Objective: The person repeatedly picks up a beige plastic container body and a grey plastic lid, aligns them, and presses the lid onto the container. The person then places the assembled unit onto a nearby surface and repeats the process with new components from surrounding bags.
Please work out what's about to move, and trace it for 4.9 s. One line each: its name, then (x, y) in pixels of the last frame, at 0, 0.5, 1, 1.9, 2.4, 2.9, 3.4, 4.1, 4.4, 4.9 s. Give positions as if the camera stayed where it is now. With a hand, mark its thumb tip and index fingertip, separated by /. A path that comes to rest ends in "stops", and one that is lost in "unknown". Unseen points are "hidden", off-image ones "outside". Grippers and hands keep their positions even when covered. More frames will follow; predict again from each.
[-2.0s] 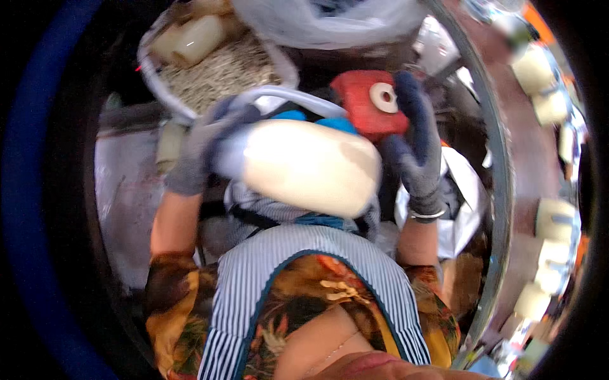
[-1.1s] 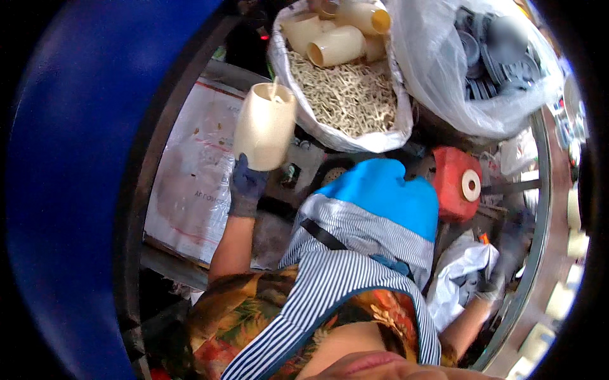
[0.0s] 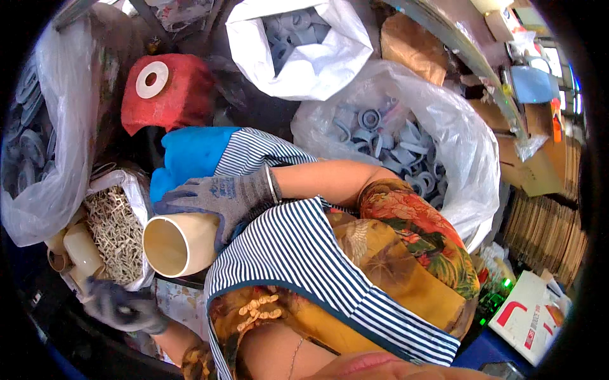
beige plastic jug body: (183, 244) (192, 235) (187, 238) (177, 259) (172, 259) (167, 258) (85, 272) (77, 161) (81, 156) (102, 277)
grey spouted lid with handle: hidden hidden hidden (153, 176) (160, 165) (166, 176) (104, 193) (107, 86) (99, 80) (146, 290)
cream ring-shaped block: (152, 79) (152, 79) (152, 79) (152, 79) (152, 79) (152, 79) (169, 58) (81, 69) (169, 45) (155, 87)
left hand: (121, 275)/(107, 271) (126, 260)/(129, 223) (143, 219)/(151, 192) (153, 208)/(163, 181) (153, 204)/(160, 178) (161, 194)/(161, 177) (120, 218)/(100, 189) (124, 105)/(83, 94) (123, 54)/(105, 59) (137, 290)/(133, 292)
right hand: (221, 251)/(161, 204) (298, 110)/(295, 101) (387, 113)/(384, 100) (152, 139)/(171, 146) (175, 128)/(178, 129) (185, 136)/(181, 128) (170, 65)/(169, 46) (97, 54)/(89, 36) (176, 45)/(171, 26) (35, 140)/(29, 146)

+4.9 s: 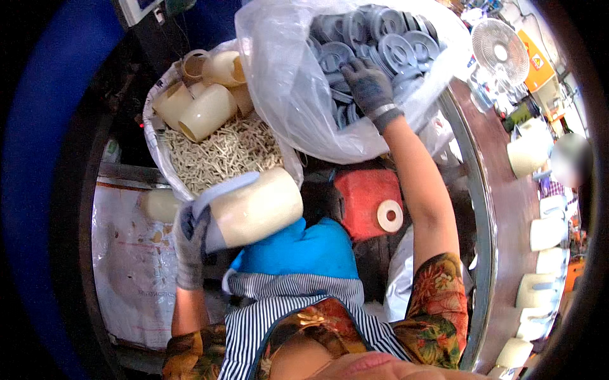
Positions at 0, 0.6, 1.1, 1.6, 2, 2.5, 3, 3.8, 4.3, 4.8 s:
beige plastic jug body: (255, 206) (217, 196) outside outside outside (533, 263) (535, 240) hidden hidden hidden
grey spouted lid with handle: (207, 226) (196, 228) (217, 266) (229, 282) (299, 312) hidden hidden hidden hidden hidden
grey round base disc: hidden (363, 75) (358, 287) (383, 287) hidden hidden hidden hidden hidden hidden
beige plastic jug body: (160, 205) (160, 205) (160, 205) (160, 205) (160, 205) (170, 201) (146, 215) (324, 305) (343, 287) (284, 280)
left hand: (205, 215)/(199, 206) (204, 220)/(198, 205) (206, 232)/(229, 234) (252, 275)/(232, 237) (299, 329)/(298, 297) (170, 201)/(156, 216) (153, 220)/(142, 213) (303, 306)/(309, 293) (253, 211)/(262, 187) (276, 229)/(300, 225)
right hand: (351, 82)/(345, 71) (365, 80)/(368, 61) (346, 302)/(351, 268) (372, 291)/(378, 264) (368, 285)/(385, 257) (517, 257)/(526, 251) (413, 231)/(418, 211) (310, 316)/(331, 269) (313, 300)/(369, 257) (373, 337)/(379, 336)

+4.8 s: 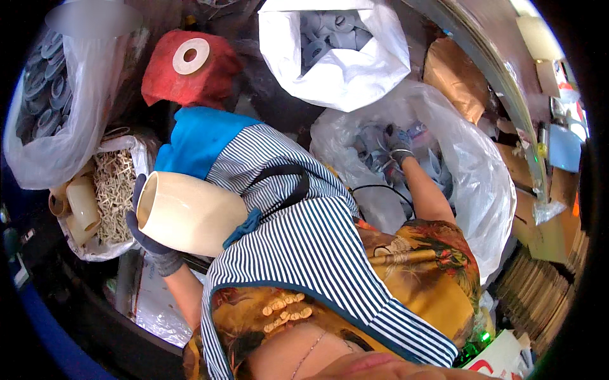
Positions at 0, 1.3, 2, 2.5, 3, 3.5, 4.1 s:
beige plastic jug body: (191, 214) (180, 222) (187, 210) (183, 217) (194, 208) (144, 216) (134, 81)
grey spouted lid with handle: hidden (292, 115) (163, 144) (172, 151) (170, 156) (127, 169) (145, 36)
left hand: (124, 212)/(140, 177) (146, 195)/(158, 169) (141, 178)/(167, 148) (159, 164)/(170, 145) (169, 170)/(168, 149) (132, 194)/(125, 160) (167, 55)/(125, 37)
right hand: (379, 132)/(385, 124) (316, 111)/(316, 85) (162, 114)/(179, 120) (186, 116)/(190, 112) (174, 140)/(182, 128) (194, 65)/(187, 42) (113, 1)/outside

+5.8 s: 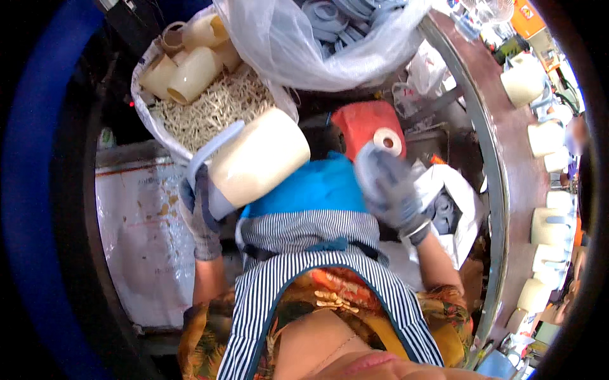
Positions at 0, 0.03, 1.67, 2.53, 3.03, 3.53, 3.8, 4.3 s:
beige plastic jug body: (259, 156) (263, 160) (323, 248) (550, 183) (550, 183) (550, 183) (550, 183) hidden
grey spouted lid with handle: (211, 193) (213, 196) (308, 211) (570, 151) hidden hidden hidden hidden
grey round base disc: (375, 173) (362, 194) hidden hidden hidden hidden hidden hidden
white sack of plastic scraps: (211, 95) (211, 95) (211, 95) (211, 95) (211, 95) (205, 109) (202, 102) (227, 94)
left hand: (207, 181)/(200, 171) (210, 182)/(202, 170) (316, 274)/(319, 242) (294, 225)/(290, 203) (238, 175)/(242, 173) (223, 137)/(232, 141) (218, 147)/(229, 148) (251, 164)/(230, 132)
right hand: (366, 197)/(371, 168) (358, 220)/(361, 191) (377, 197)/(370, 186) (497, 162)/(508, 150) (338, 165)/(340, 147) (277, 99)/(276, 94) (277, 88)/(281, 84) (296, 141)/(296, 140)

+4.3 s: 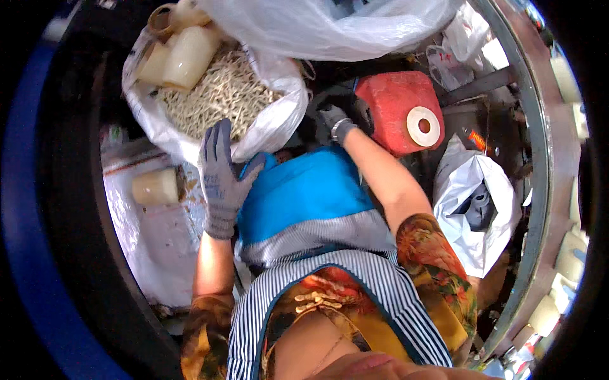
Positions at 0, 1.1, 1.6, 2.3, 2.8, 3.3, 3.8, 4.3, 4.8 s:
beige plastic jug body: (157, 187) (157, 187) (157, 187) (157, 187) (166, 164) (262, 246) (304, 219) (293, 210) (305, 212)
white sack of plastic scraps: (215, 87) (210, 98) (214, 101) (211, 99) (208, 90) stops
beige plastic sprue: hidden hidden hidden hidden hidden (269, 217) (308, 203) hidden hidden
left hand: (256, 162)/(226, 130) (245, 163)/(237, 157) (245, 158)/(237, 151) (250, 165)/(234, 148) (164, 181)/(167, 172) (237, 234)/(226, 219) (324, 241)/(322, 226) (212, 138)/(210, 116) (281, 193)/(295, 158)
right hand: (313, 114)/(314, 112) (316, 81)/(326, 77) (325, 87)/(333, 83) (227, 101)/(224, 76) (295, 187)/(288, 167) (301, 258)/(297, 185) (318, 238)/(337, 182) (303, 242)/(323, 181) (433, 257)/(435, 254)

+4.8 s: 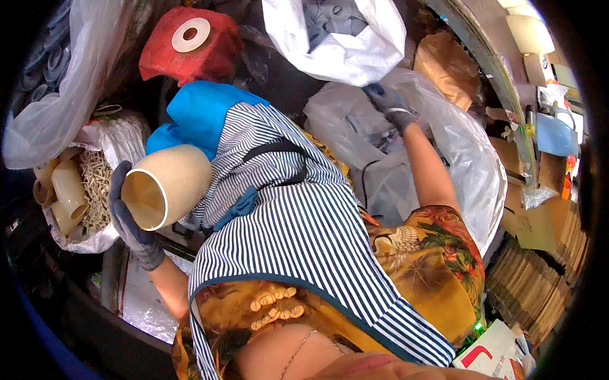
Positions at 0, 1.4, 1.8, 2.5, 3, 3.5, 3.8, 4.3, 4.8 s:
beige plastic jug body: (167, 186) (169, 180) (168, 181) (150, 182) (177, 177) (187, 169) (195, 163) (204, 157) (195, 172)
grey spouted lid with handle: hidden hidden hidden (117, 60) (162, 85) (144, 84) (146, 116) (156, 94) (149, 106)
left hand: (119, 197)/(121, 166) (120, 184)/(127, 156) (118, 191)/(125, 162) (103, 184)/(113, 160) (163, 157)/(146, 136) (131, 147)/(152, 126) (129, 143)/(146, 116) (140, 148)/(153, 133) (151, 149)/(163, 129)
right hand: (367, 96)/(370, 91) (369, 147)/(374, 139) (352, 157)/(352, 152) (186, 139)/(166, 101) (207, 93)/(203, 69) (163, 55)/(168, 63) (156, 79)/(167, 92) (180, 72)/(176, 98) (162, 66)/(171, 82)

